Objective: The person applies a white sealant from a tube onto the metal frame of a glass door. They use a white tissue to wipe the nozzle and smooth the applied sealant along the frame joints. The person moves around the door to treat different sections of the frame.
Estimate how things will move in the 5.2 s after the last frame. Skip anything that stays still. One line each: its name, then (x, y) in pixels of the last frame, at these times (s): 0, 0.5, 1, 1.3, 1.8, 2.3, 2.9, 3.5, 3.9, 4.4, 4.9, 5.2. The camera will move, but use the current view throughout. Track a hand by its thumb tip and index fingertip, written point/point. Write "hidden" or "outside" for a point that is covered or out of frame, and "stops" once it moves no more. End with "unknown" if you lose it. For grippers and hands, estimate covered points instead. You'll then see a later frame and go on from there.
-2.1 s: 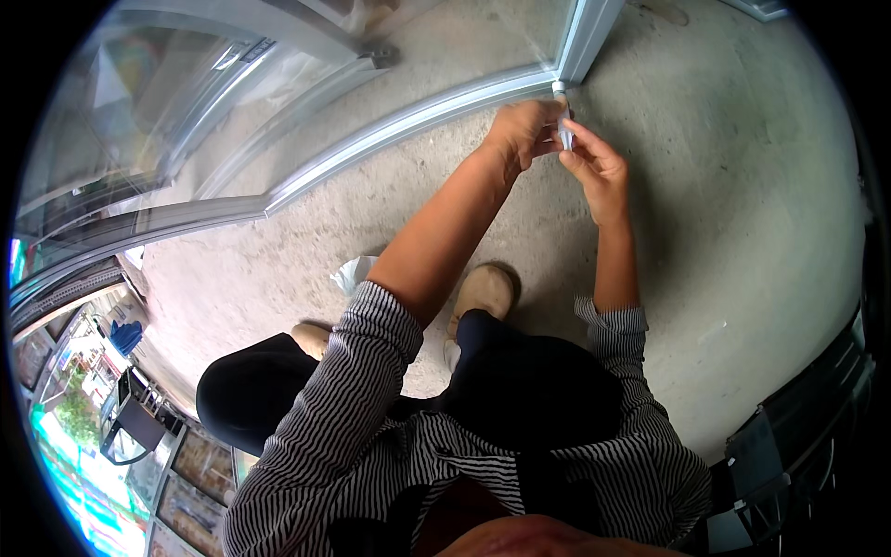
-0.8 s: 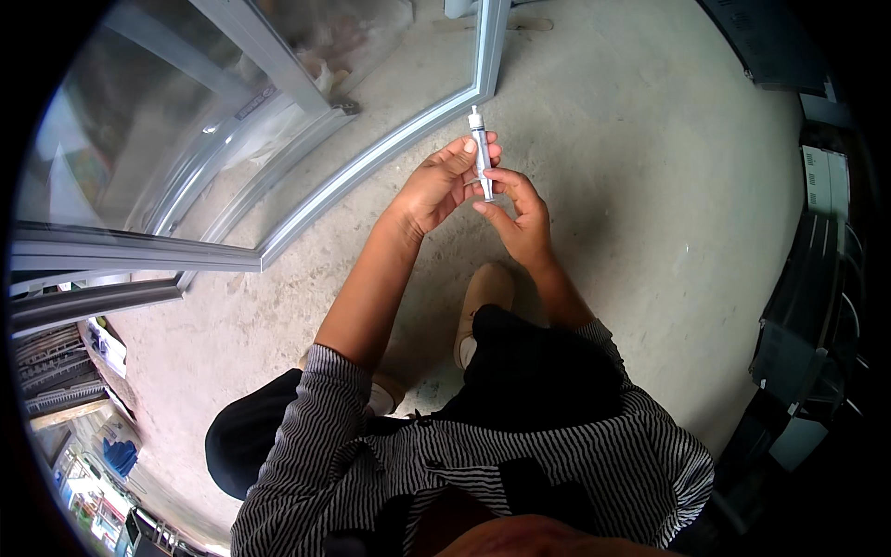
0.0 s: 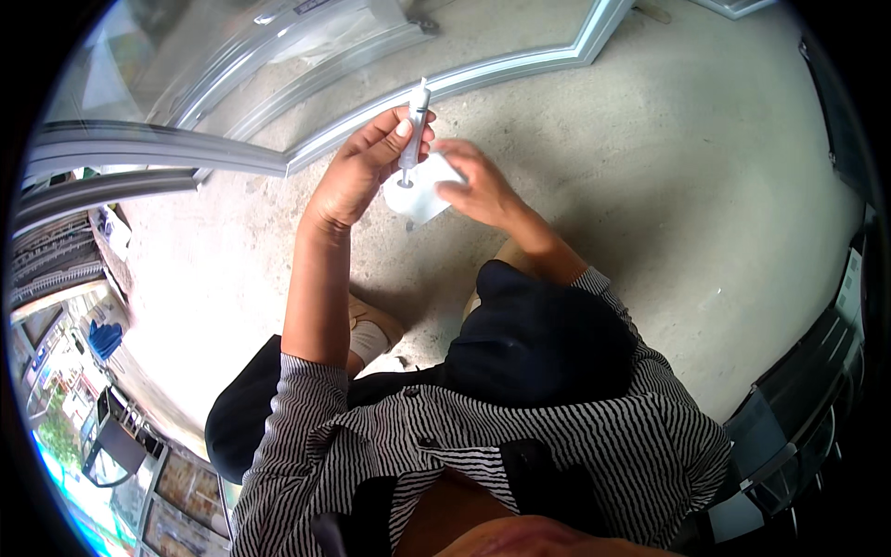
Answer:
syringe of white sealant: (415, 134) (508, 123) (494, 137) (509, 132) (521, 175) (555, 85) (620, 48) (628, 27) (628, 32) (607, 35) (613, 30) (619, 21)
crumpled white tissue: (422, 191) (554, 120) (537, 123) (541, 136) (579, 133) (610, 174) (648, 133) stops
left hand: (406, 119)/(429, 120) (504, 138)/(504, 122) (511, 146)/(509, 124) (500, 143)/(513, 126) (529, 153)/(546, 178) (558, 71)/(564, 74) (612, 17)/(632, 37) (627, 4)/(634, 21) (627, 10)/(636, 22) (602, 12)/(611, 23) (610, 11)/(619, 33) (620, 5)/(623, 20)
right hand: (436, 183)/(429, 169) (591, 120)/(560, 92) (546, 135)/(541, 119) (548, 135)/(550, 131) (587, 133)/(583, 125) (613, 161)/(631, 137) (628, 111)/(622, 51) (633, 77)/(628, 30) (630, 82)/(629, 40) (598, 88)/(608, 46) (603, 77)/(614, 42) (611, 66)/(619, 31)

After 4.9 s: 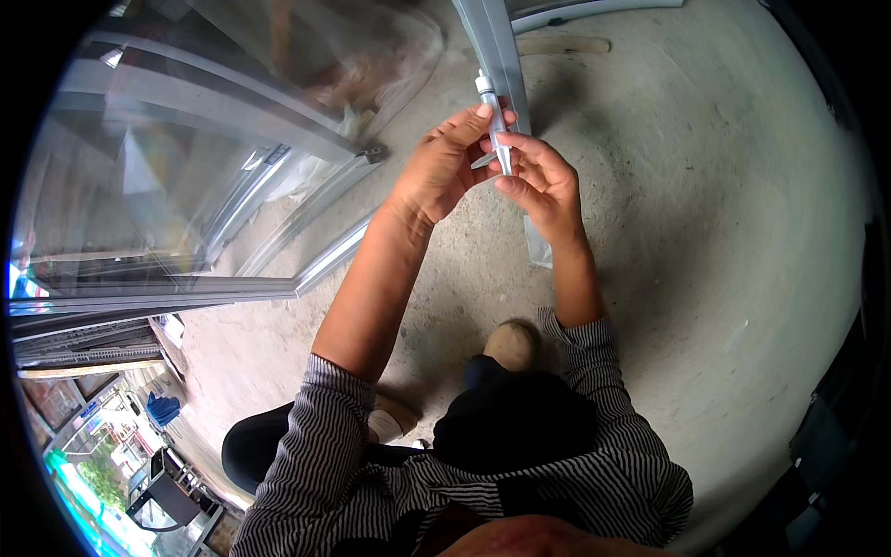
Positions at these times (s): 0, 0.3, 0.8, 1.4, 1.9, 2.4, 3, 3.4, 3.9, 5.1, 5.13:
syringe of white sealant: (496, 123) (496, 111) (500, 105) (502, 103) (492, 103) (486, 103) (487, 104) (488, 108) (489, 112) (495, 131) (495, 131)
left hand: (483, 105)/(510, 118) (487, 95)/(506, 103) (488, 87)/(513, 98) (491, 86)/(513, 97) (480, 80)/(512, 99) (476, 83)/(501, 102) (477, 85)/(500, 101) (479, 87)/(502, 104) (481, 92)/(504, 108) (487, 110)/(507, 126) (488, 111)/(507, 126)
right hand: (497, 183)/(499, 137) (500, 168)/(502, 122) (507, 158)/(507, 114) (510, 155)/(512, 109) (488, 162)/(494, 116) (479, 162)/(487, 117) (478, 164)/(486, 121) (479, 167)/(487, 124) (480, 168)/(488, 129) (488, 180)/(495, 146) (488, 181)/(495, 146)

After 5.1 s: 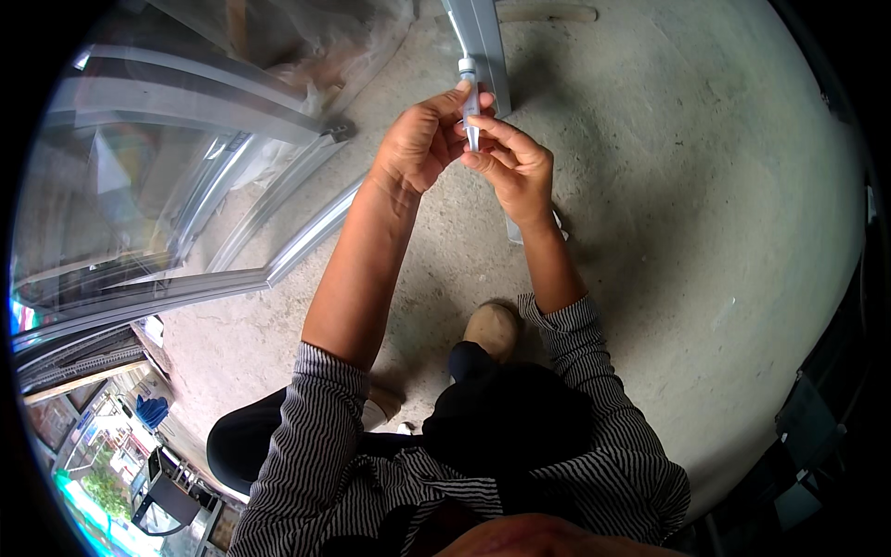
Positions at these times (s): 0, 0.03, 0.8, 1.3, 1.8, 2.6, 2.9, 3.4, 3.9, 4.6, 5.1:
syringe of white sealant: (471, 103) (471, 103) (474, 116) (477, 124) (479, 130) (483, 139) (483, 141) (486, 144) (491, 146) (433, 196) (394, 234)
left hand: (462, 81)/(484, 97) (462, 81)/(484, 98) (467, 97)/(485, 110) (472, 106)/(487, 118) (476, 114)/(489, 123) (480, 124)/(488, 130) (481, 127)/(486, 131) (484, 132)/(486, 132) (493, 135)/(494, 139) (434, 199)/(448, 189) (391, 238)/(406, 228)
right hand: (462, 157)/(470, 120) (463, 158)/(471, 120) (466, 166)/(473, 132) (468, 171)/(475, 139) (470, 175)/(476, 145) (473, 180)/(479, 151) (475, 181)/(480, 154) (479, 184)/(483, 156) (478, 182)/(486, 156) (492, 238)/(509, 214) (536, 212)/(536, 202)

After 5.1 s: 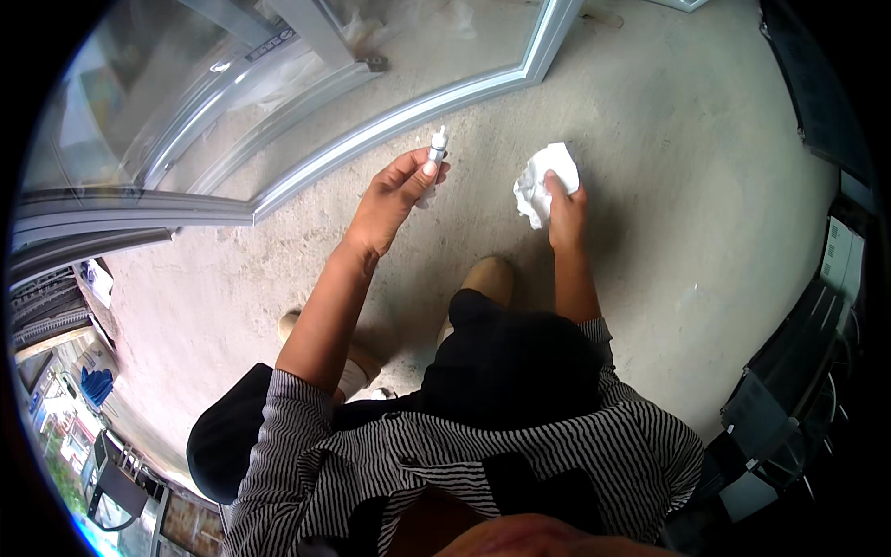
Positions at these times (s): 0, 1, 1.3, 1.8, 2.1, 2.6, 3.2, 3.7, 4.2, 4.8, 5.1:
syringe of white sealant: (433, 164) (401, 190) (394, 206) (347, 238) (331, 263) (279, 272) (234, 271) (195, 291) (222, 249) (234, 225) (233, 216)
crumpled white tissue: (544, 181) (446, 180) (433, 202) (388, 237) (367, 265) (327, 280) (294, 287) (246, 317) stops
left hand: (434, 165)/(442, 162) (406, 198)/(403, 182) (400, 214)/(398, 202) (349, 246)/(349, 235) (325, 269)/(328, 255) (283, 284)/(283, 269) (233, 281)/(237, 268) (177, 291)/(198, 270) (209, 245)/(233, 225) (216, 223)/(245, 202) (214, 214)/(243, 192)
right hand: (549, 175)/(548, 167) (472, 183)/(452, 175) (439, 191)/(429, 185) (394, 217)/(391, 215) (360, 242)/(362, 240) (325, 267)/(328, 263) (302, 285)/(307, 272) (224, 331)/(204, 292) (242, 294)/(225, 255) (254, 258)/(242, 224) (254, 246)/(243, 211)

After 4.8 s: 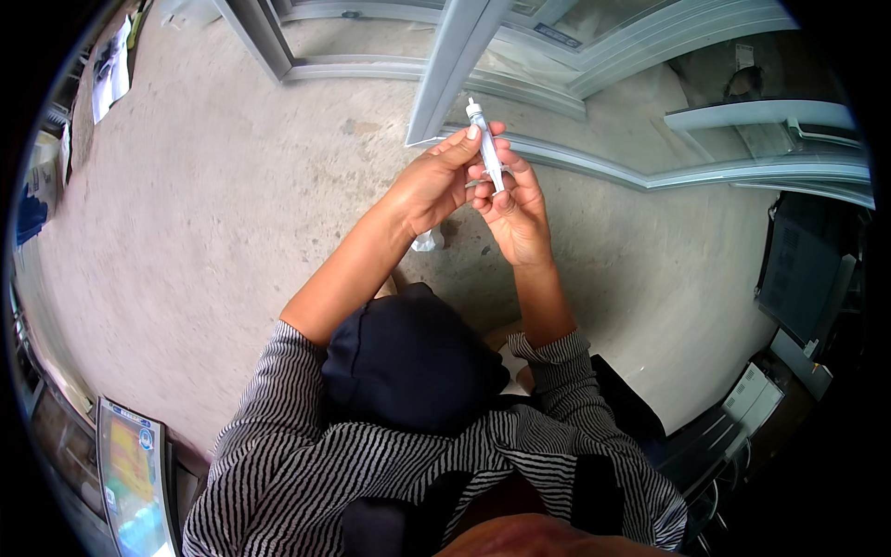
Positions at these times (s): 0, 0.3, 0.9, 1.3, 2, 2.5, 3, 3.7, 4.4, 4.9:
syringe of white sealant: (487, 145) (489, 137) (493, 133) (492, 132) (492, 131) (491, 131) (491, 130) (495, 127) stops
left hand: (472, 126)/(502, 135) (472, 116)/(501, 124) (477, 116)/(502, 121) (477, 115)/(502, 120) (477, 115)/(503, 120) (476, 114)/(502, 118) (476, 114)/(503, 118) (478, 111)/(506, 114) (482, 106)/(512, 109) (485, 108)/(511, 110)
right hand: (502, 192)/(500, 152) (511, 183)/(505, 142) (526, 176)/(516, 137) (525, 175)/(516, 136) (527, 173)/(516, 136) (526, 174)/(516, 139) (527, 173)/(516, 138) (531, 174)/(518, 137) stops

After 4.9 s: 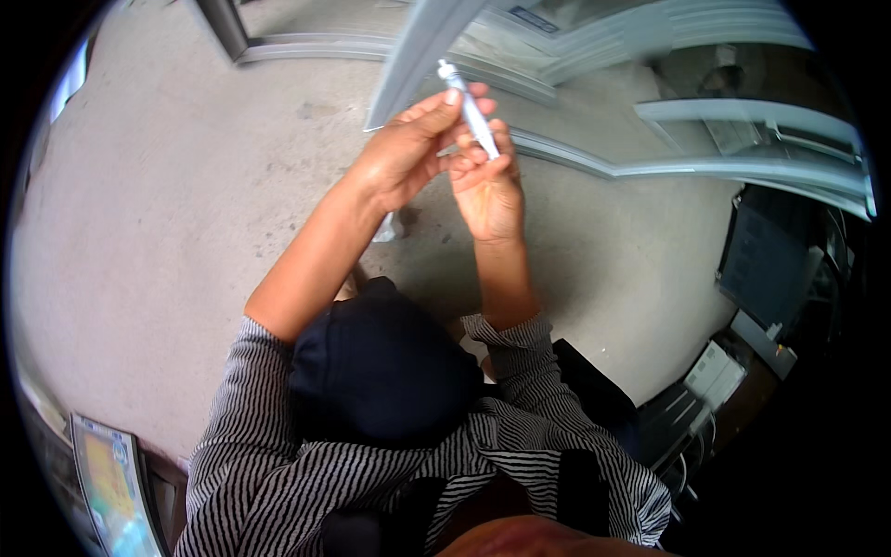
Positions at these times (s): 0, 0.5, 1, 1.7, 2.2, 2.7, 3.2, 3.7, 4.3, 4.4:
syringe of white sealant: (471, 109) (466, 109) (476, 104) (481, 100) (485, 98) (493, 95) (480, 123) (297, 165) (307, 177) (305, 176)
left hand: (455, 92)/(482, 95) (447, 88)/(475, 88) (455, 86)/(486, 89) (462, 80)/(493, 84) (466, 78)/(497, 82) (476, 71)/(507, 76) (481, 132)/(498, 119) (287, 165)/(307, 148) (294, 172)/(318, 162) (292, 171)/(318, 162)
right hand: (505, 160)/(493, 119) (499, 159)/(487, 117) (511, 157)/(494, 115) (518, 155)/(501, 116) (521, 156)/(510, 114) (529, 153)/(517, 101) (491, 171)/(485, 126) (417, 172)/(408, 173) (387, 202)/(379, 200) (379, 205)/(371, 203)

